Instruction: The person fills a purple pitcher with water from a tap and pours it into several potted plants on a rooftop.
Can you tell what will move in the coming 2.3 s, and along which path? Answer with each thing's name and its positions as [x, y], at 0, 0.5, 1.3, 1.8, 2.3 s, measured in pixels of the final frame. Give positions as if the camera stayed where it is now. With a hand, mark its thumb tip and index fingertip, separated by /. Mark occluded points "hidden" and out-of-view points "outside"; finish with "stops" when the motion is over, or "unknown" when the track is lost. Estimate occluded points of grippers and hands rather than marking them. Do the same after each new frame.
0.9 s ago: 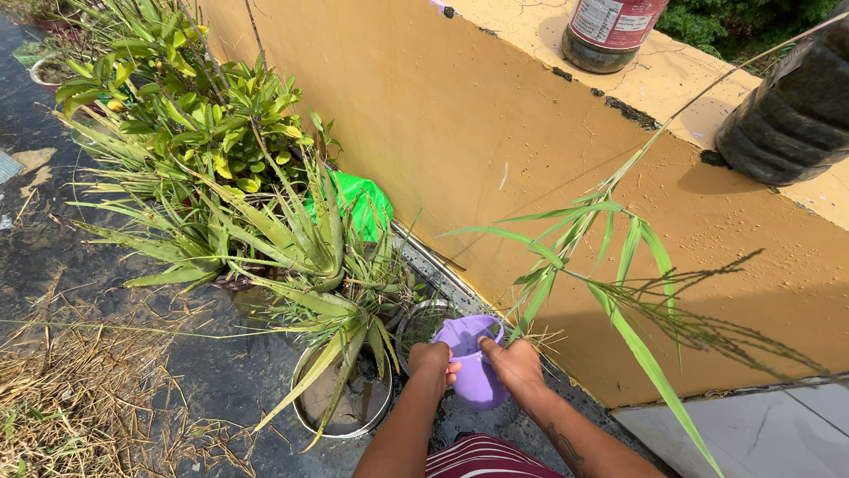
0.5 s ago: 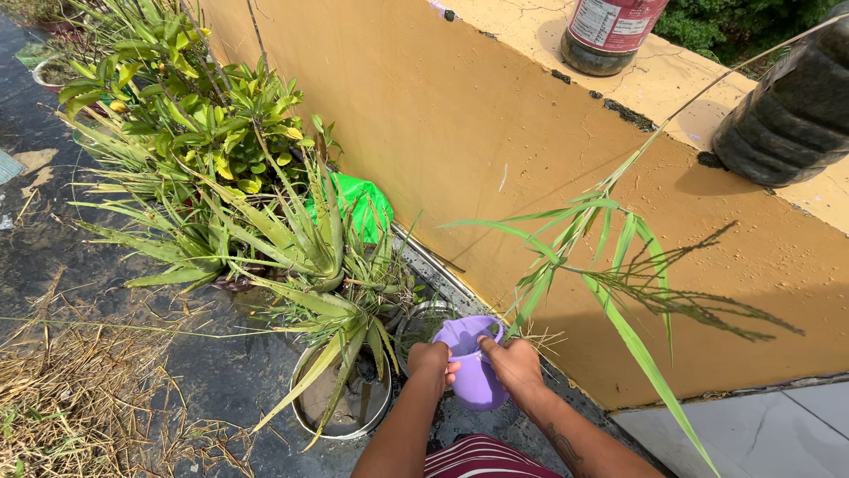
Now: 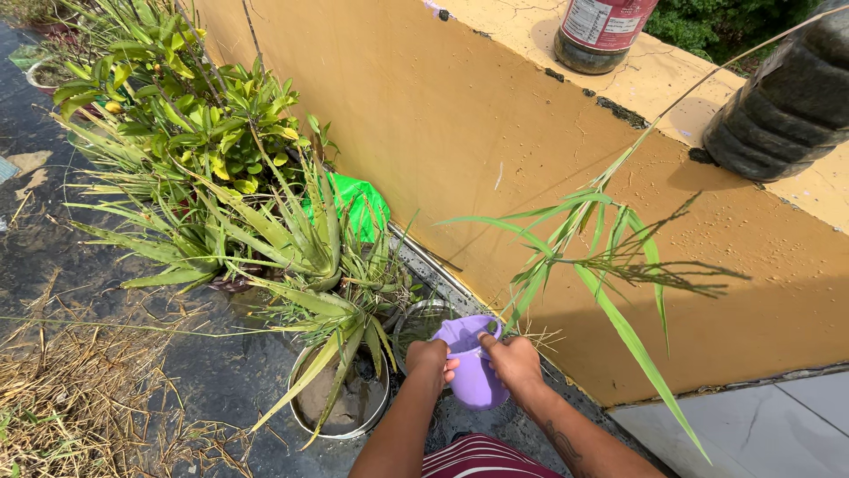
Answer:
purple plastic pitcher: [472, 362] [473, 359] [472, 354] [429, 358] [397, 374]
left hand: [440, 349]/[446, 353] [442, 343]/[447, 347] [441, 344]/[446, 346] [410, 346]/[413, 357] [378, 361]/[384, 365]
right hand: [482, 336]/[494, 367] [485, 334]/[494, 360] [478, 339]/[489, 351] [430, 340]/[441, 349] [383, 367]/[393, 370]

